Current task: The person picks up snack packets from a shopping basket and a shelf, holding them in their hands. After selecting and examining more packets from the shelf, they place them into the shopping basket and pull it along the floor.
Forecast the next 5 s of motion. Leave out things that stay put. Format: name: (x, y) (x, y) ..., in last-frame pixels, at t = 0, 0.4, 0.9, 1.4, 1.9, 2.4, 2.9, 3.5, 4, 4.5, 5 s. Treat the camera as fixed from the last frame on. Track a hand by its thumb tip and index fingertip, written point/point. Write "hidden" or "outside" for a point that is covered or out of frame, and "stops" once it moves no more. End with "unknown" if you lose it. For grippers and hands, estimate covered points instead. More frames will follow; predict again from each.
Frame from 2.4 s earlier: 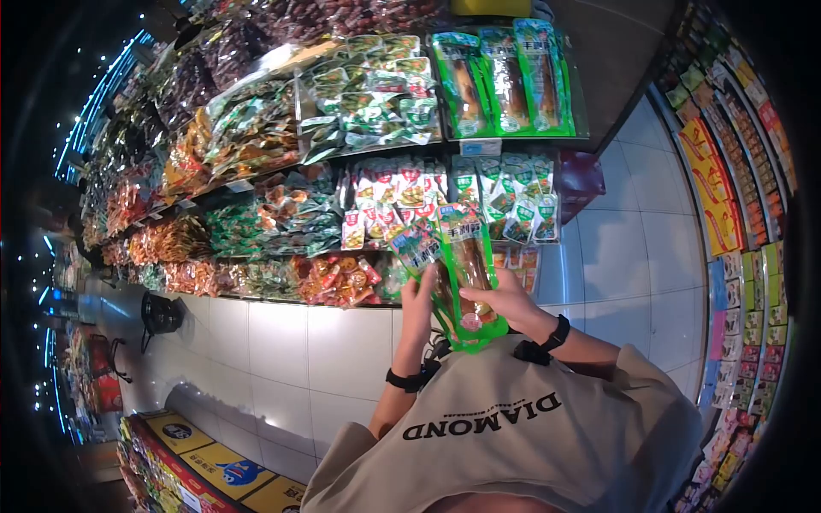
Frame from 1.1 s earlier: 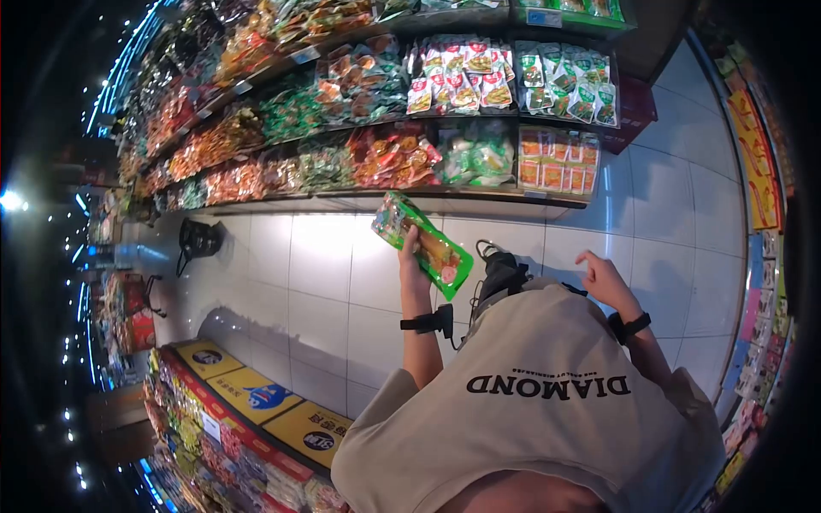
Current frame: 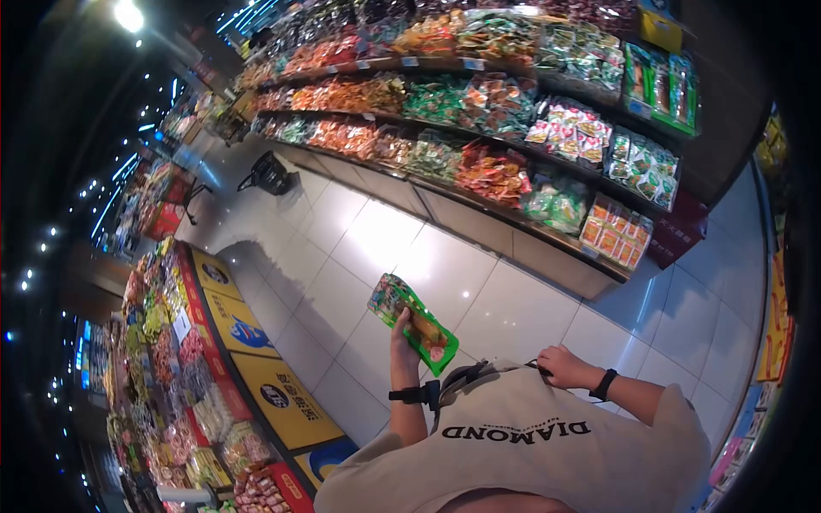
green bamboo shoot packet: (414, 323) (345, 372) (319, 386) (347, 362) (392, 337) (467, 275) (528, 171) (543, 108) (558, 90) stops
green bamboo shoot packet: (638, 80) (638, 80) (638, 80) (638, 80) (638, 80) (638, 80) (638, 80) (638, 80) (637, 74) (656, 65) (642, 72)
left hand: (405, 312)/(412, 306) (344, 361)/(349, 354) (320, 376)/(326, 371) (347, 349)/(359, 344) (393, 324)/(402, 318) (469, 271)/(468, 262) (533, 189)/(528, 181) (542, 128)/(537, 124) (550, 108)/(545, 108) stops
right hand: (543, 378)/(540, 367) (473, 396)/(472, 391) (467, 429)/(467, 420) (472, 482)/(480, 474) (498, 462)/(509, 458) (566, 345)/(572, 331) (537, 203)/(546, 199) (623, 93)/(631, 95) (638, 89)/(649, 82) (647, 77)/(660, 78) (640, 87)/(649, 77)

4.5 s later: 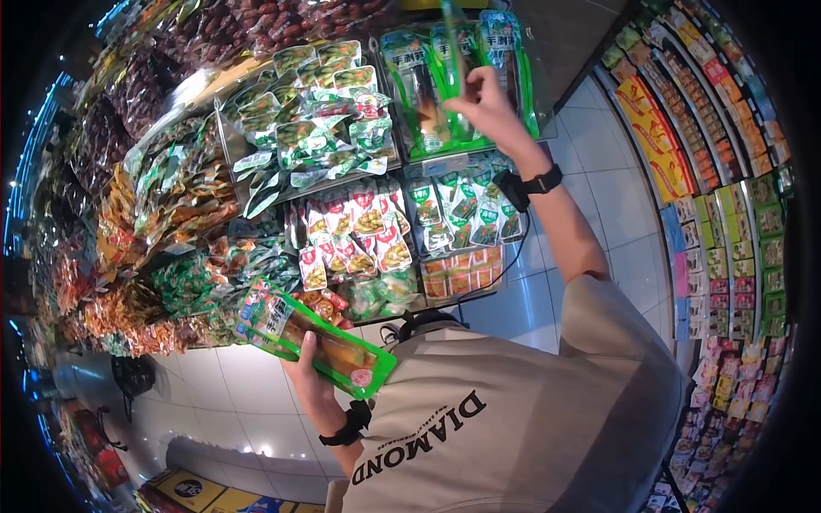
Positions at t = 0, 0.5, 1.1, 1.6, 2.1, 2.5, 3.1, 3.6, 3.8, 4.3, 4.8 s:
green bamboo shoot packet: (317, 340) (312, 341) (316, 354) (349, 369) (356, 399) (360, 393) (481, 87) (479, 118) (479, 118) hidden hidden
green bamboo shoot packet: hidden hidden hidden hidden hidden hidden (346, 407) (354, 386) (359, 383) (457, 83) (462, 125)
green bamboo shoot packet: hidden hidden hidden hidden hidden hidden hidden hidden hidden (343, 354) (354, 329)
green bamboo shoot packet: (454, 62) (427, 90) (420, 94) stops
left hand: (314, 335)/(294, 312) (314, 334)/(302, 309) (309, 341)/(301, 317) (336, 363)/(317, 344) (344, 390)/(323, 376) (359, 374)/(336, 352) (335, 359)/(326, 342) (349, 333)/(341, 320) (355, 327)/(347, 314) (326, 348)/(312, 323) (352, 335)/(320, 301)
right hand: (445, 104)/(466, 83) (433, 124)/(444, 92) (500, 130)/(501, 124) (461, 180)/(462, 170) (458, 173)/(458, 172) (381, 372)/(374, 344) (489, 71)/(497, 72) (371, 355)/(374, 336) (369, 339)/(372, 317) (466, 61)/(479, 58) (366, 345)/(351, 298)

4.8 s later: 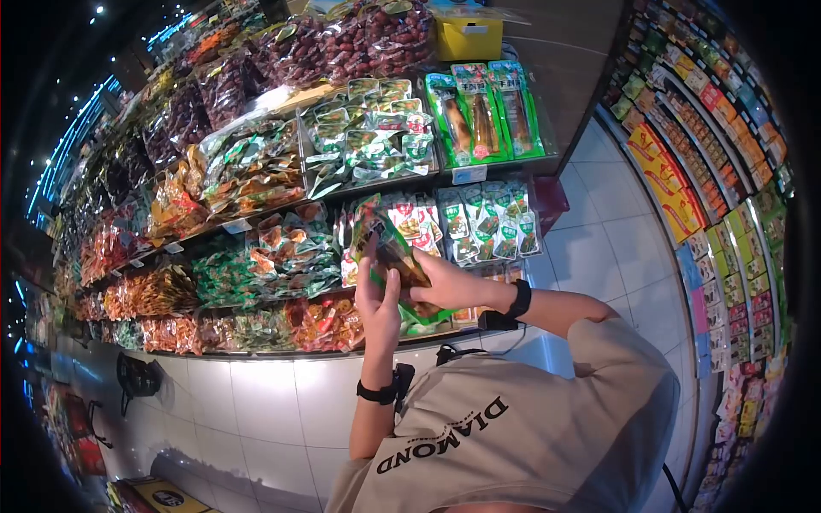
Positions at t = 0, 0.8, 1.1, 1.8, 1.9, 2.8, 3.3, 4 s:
green bamboo shoot packet: (400, 262) (475, 110) (464, 122) hidden hidden hidden hidden hidden
left hand: (396, 273)/(373, 244) (325, 382)/(321, 380) (298, 427)/(297, 426) (243, 454)/(243, 452) (248, 460)/(247, 459) (166, 464)/(168, 465) (141, 460)/(143, 460) (117, 425)/(117, 424)
right hand: (406, 289)/(396, 252) (452, 137)/(472, 104) (444, 195)/(457, 179) (308, 391)/(313, 392) (286, 387)/(291, 388) (159, 392)/(162, 392) (123, 404)/(131, 406) (119, 392)/(119, 394)

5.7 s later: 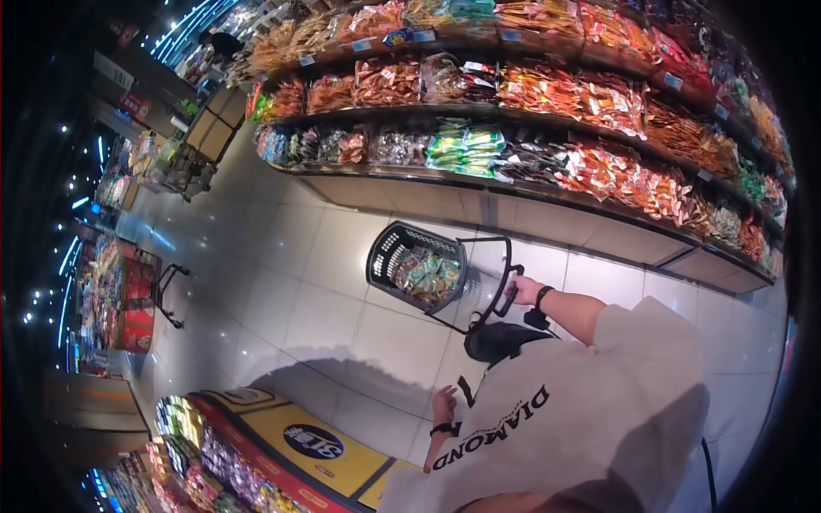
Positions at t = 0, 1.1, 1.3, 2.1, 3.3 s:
black wheeled shopping basket: (418, 267) (537, 295) (564, 297) (650, 313) (726, 323)
left hand: (448, 392)/(450, 384) (613, 433)/(608, 427) (640, 439)/(637, 434) (723, 411)/(723, 408) (749, 396)/(750, 392)
right hand: (510, 275)/(506, 282) (654, 286)/(654, 290) (681, 290)/(681, 293) (738, 302)/(739, 304) (781, 313)/(780, 316)

